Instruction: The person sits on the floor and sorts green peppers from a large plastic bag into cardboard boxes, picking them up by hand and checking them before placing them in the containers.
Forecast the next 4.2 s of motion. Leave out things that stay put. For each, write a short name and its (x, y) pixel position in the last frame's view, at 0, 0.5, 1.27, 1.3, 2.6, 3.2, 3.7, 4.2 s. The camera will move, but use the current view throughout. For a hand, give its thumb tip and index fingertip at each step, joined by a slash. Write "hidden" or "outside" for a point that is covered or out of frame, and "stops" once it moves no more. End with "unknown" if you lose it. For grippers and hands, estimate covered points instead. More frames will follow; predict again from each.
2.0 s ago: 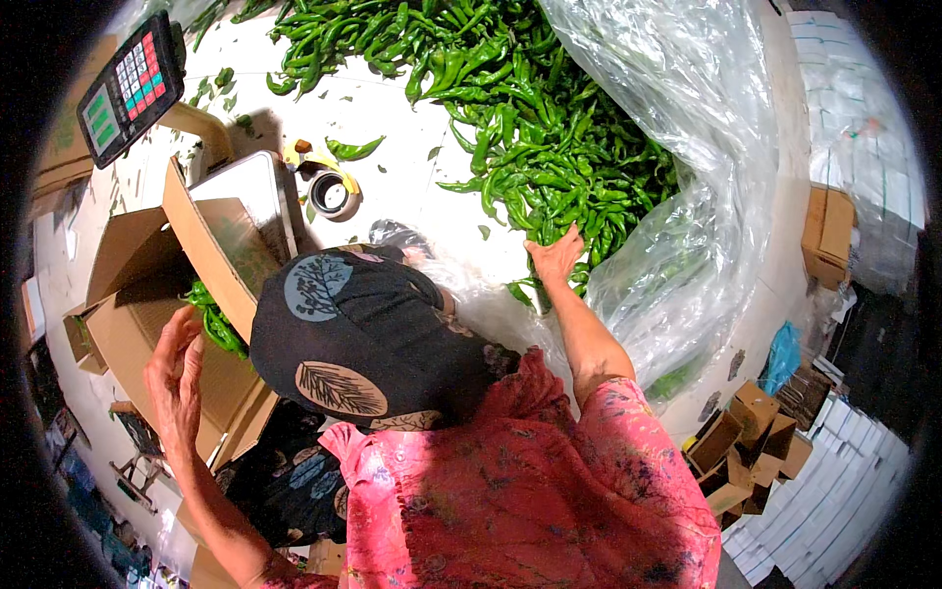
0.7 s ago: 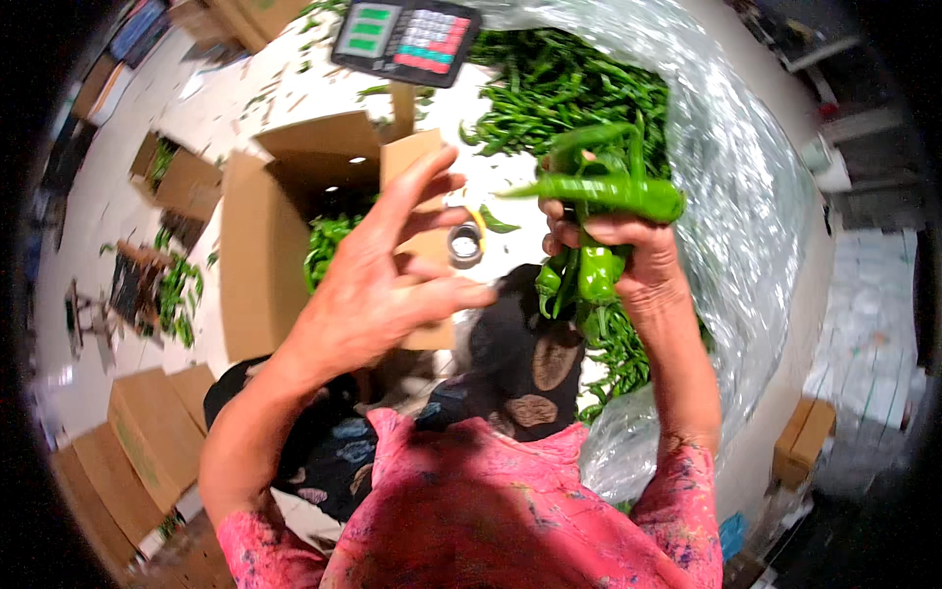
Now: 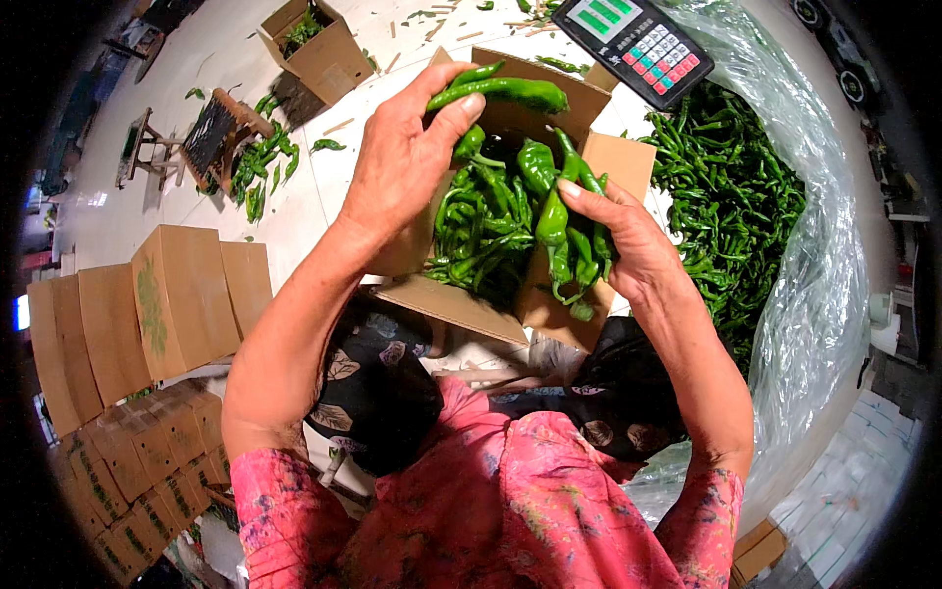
bunch of green peppers: (568, 214) (589, 216) hidden hidden hidden hidden hidden hidden
bunch of green peppers: hidden hidden hidden hidden (607, 405) (648, 391) (668, 396) (786, 292)
left hand: (478, 107)/(475, 82) (463, 112)/(462, 98) (508, 272)/(526, 246) (511, 292)/(533, 267) (498, 231)/(501, 205) (500, 241)/(516, 216) (528, 250)/(545, 230) (710, 274)/(693, 229)
right hand: (565, 185)/(555, 171) (590, 175)/(584, 164) (595, 156)/(603, 137) (602, 151)/(603, 134) (600, 415)/(613, 408) (642, 388)/(661, 379) (679, 389)/(675, 384) (777, 336)/(762, 289)

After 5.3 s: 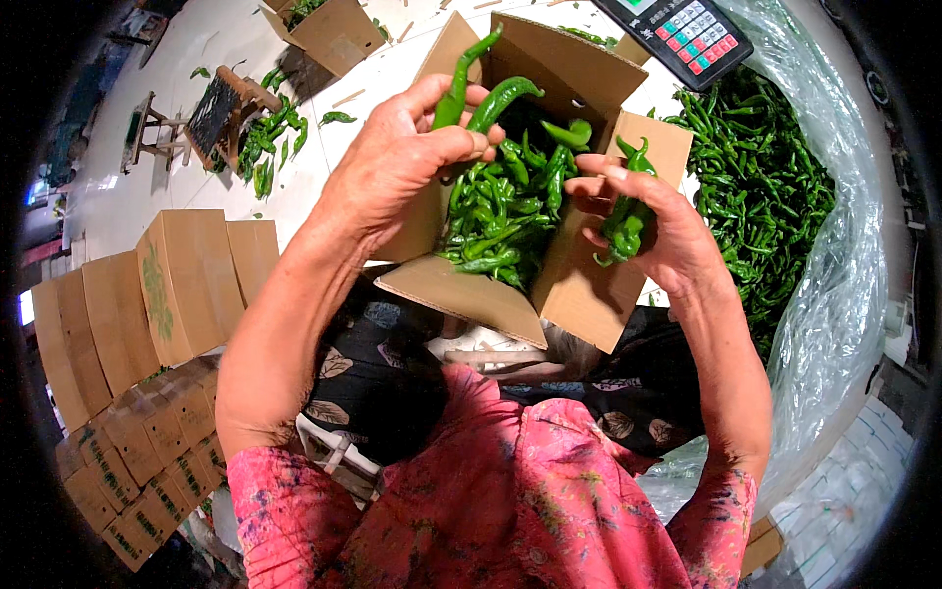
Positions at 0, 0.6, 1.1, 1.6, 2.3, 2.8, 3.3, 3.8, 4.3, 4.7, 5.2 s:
bunch of green peppers: (624, 214) (563, 252) (563, 232) hidden hidden hidden hidden hidden hidden hidden hidden
bunch of green peppers: hidden hidden hidden hidden hidden hidden hidden (677, 328) (684, 291) (647, 358) (642, 340)
left hand: (489, 135)/(487, 97) (455, 154)/(449, 130) (463, 150)/(456, 125) (457, 211)/(459, 206) (469, 166)/(482, 150) (513, 193)/(521, 178) (529, 218)/(554, 202) (534, 227)/(556, 211) (533, 230)/(557, 215) (527, 235)/(545, 214) (522, 242)/(543, 214)
right hand: (620, 163)/(590, 165) (560, 215)/(540, 213) (542, 202)/(534, 210) (728, 193)/(690, 170) (643, 382)/(652, 384) (666, 362)/(676, 367) (656, 345)/(679, 346) (671, 330)/(681, 325) (681, 310)/(689, 303) (646, 369)/(667, 353) (641, 359)/(668, 330)

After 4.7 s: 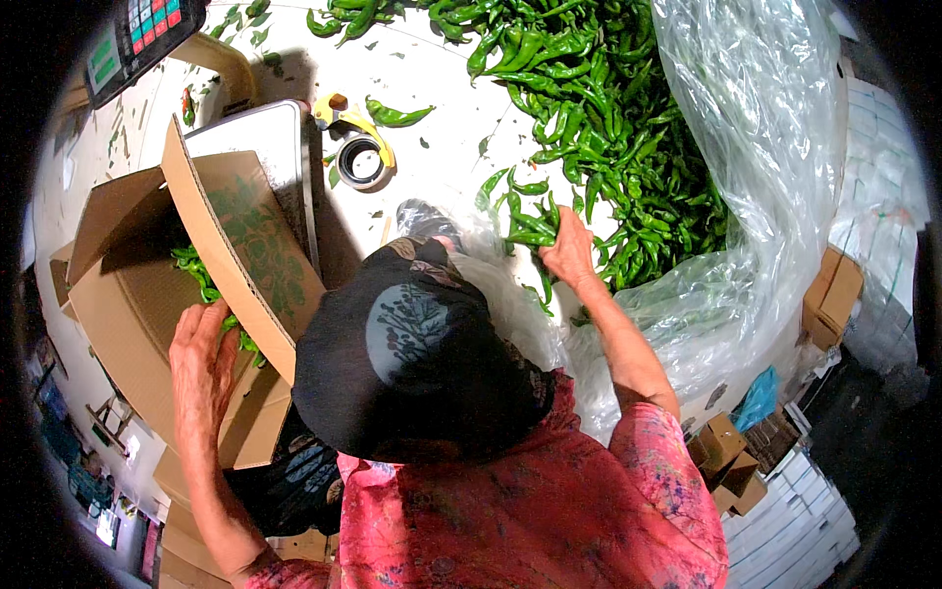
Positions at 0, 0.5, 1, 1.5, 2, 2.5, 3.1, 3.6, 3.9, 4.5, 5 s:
bunch of green peppers: (536, 228) (517, 213) (527, 201) (565, 214) (317, 100) (172, 380) (158, 446) (166, 421) (169, 361) (169, 333) (204, 368)
left hand: (226, 344)/(223, 307) (232, 348)/(224, 307) (230, 344)/(222, 307) (215, 347)/(203, 314) (224, 428)/(171, 329) (238, 488)/(232, 445) (253, 517)/(195, 517) (142, 424)/(122, 376) (102, 385)/(104, 346) (82, 382)/(76, 353) (150, 402)/(129, 374)
right hand: (545, 241)/(556, 204) (534, 231)/(536, 179) (541, 214)/(546, 189) (565, 193)/(566, 175) (275, 160)/(248, 32) (184, 428)/(141, 307) (167, 413)/(160, 373) (161, 443)/(153, 396) (137, 366)/(143, 329) (126, 331)/(143, 296) (174, 382)/(185, 308)

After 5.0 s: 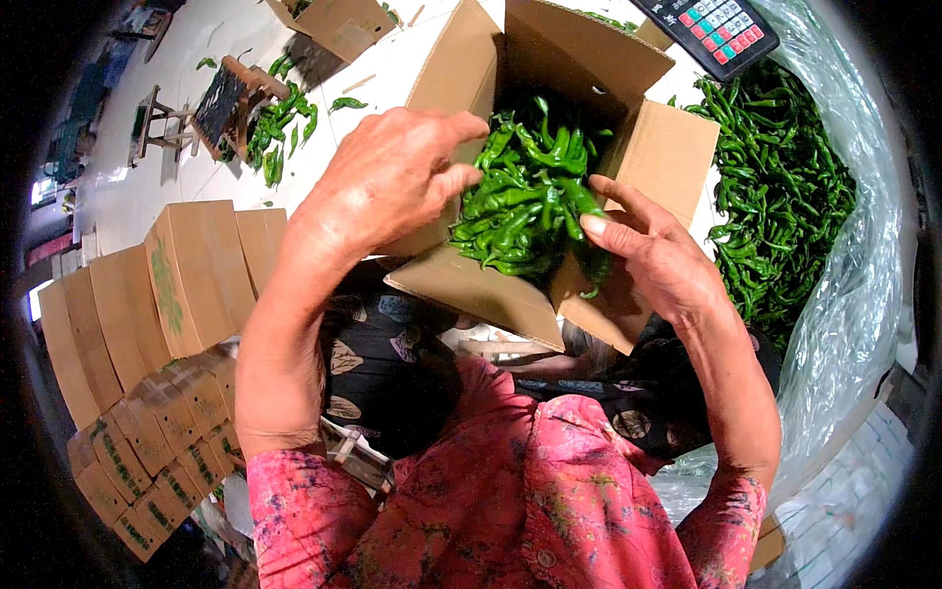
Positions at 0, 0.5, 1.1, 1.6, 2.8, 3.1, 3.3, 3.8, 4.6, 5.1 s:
bunch of green peppers: hidden hidden hidden hidden (618, 391) (621, 392) (608, 387) (639, 341) (665, 297) (663, 284)
left hand: (474, 171)/(473, 123) (505, 168)/(509, 124) (483, 194)/(494, 171) (499, 215)/(499, 196) (550, 182)/(544, 159) (547, 190)/(540, 167) (556, 193)/(548, 170) (572, 202)/(570, 184) (644, 229)/(639, 205) (646, 250)/(639, 226)
right hand: (590, 216)/(590, 183) (815, 256)/(799, 227) (652, 389)/(644, 389) (635, 388)/(628, 389) (630, 381)/(653, 380) (625, 388)/(635, 393) (603, 383)/(615, 389) (640, 355)/(652, 347) (648, 299)/(675, 306) (650, 296)/(671, 292)

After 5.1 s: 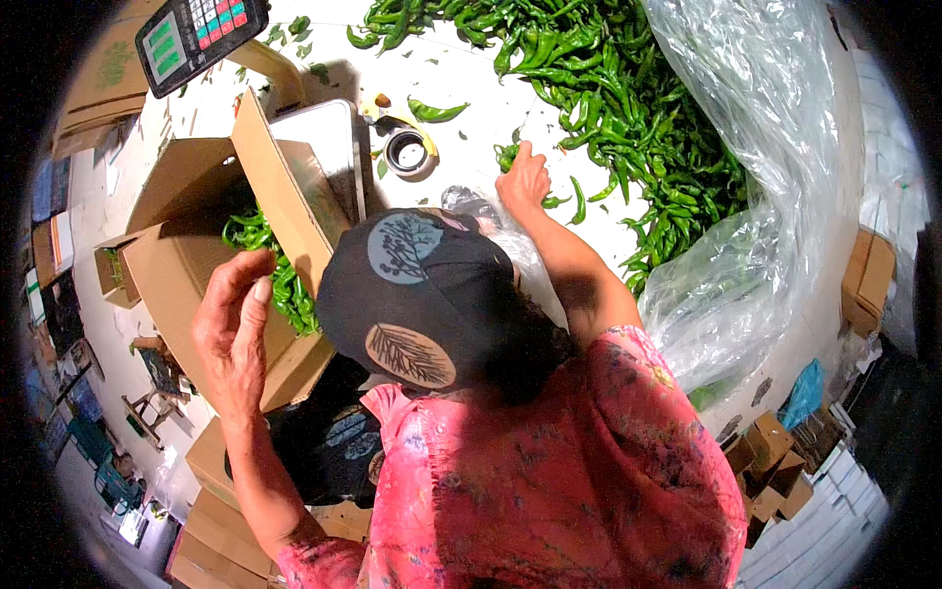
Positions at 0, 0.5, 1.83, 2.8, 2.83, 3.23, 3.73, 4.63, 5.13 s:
bunch of green peppers: (509, 156) (506, 154) hidden hidden hidden hidden hidden (217, 206) hidden
left hand: (261, 283)/(262, 259) (261, 292)/(261, 273) (425, 382)/(423, 360) (440, 231)/(482, 193) (407, 226)/(466, 191) (398, 237)/(432, 210) (442, 255)/(454, 238) (195, 238)/(188, 170) (176, 340)/(166, 305)
right hand: (510, 177)/(524, 153) (510, 169)/(523, 147) (590, 201)/(603, 175) (601, 209)/(606, 199) (602, 210)/(607, 200) (601, 197)/(602, 193) (572, 143)/(565, 147) (197, 189)/(207, 154) (429, 31)/(427, 30)

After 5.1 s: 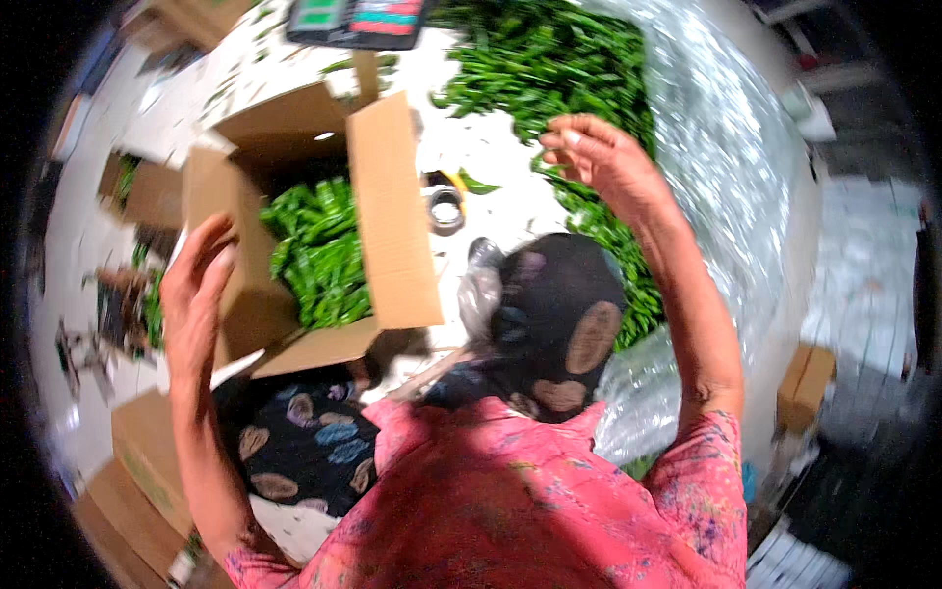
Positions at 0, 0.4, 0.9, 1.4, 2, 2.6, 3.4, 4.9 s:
large clear plastic bag: (714, 191) (714, 191) (714, 191) (734, 290) (732, 281) (720, 285) (715, 292) (715, 292)
left hand: (228, 250)/(222, 216) (282, 232)/(281, 216) (306, 234)/(301, 219) (305, 251)/(300, 233) (318, 253)/(313, 238) (336, 269)/(323, 250) (336, 281)/(338, 260) (321, 285)/(329, 264)
right hand: (568, 130)/(551, 126) (647, 304)/(652, 302) (631, 337)/(654, 316) (607, 428)/(607, 422) (644, 344)/(632, 349) (631, 331)/(622, 337) (590, 394)/(600, 359) (568, 385)/(589, 380)

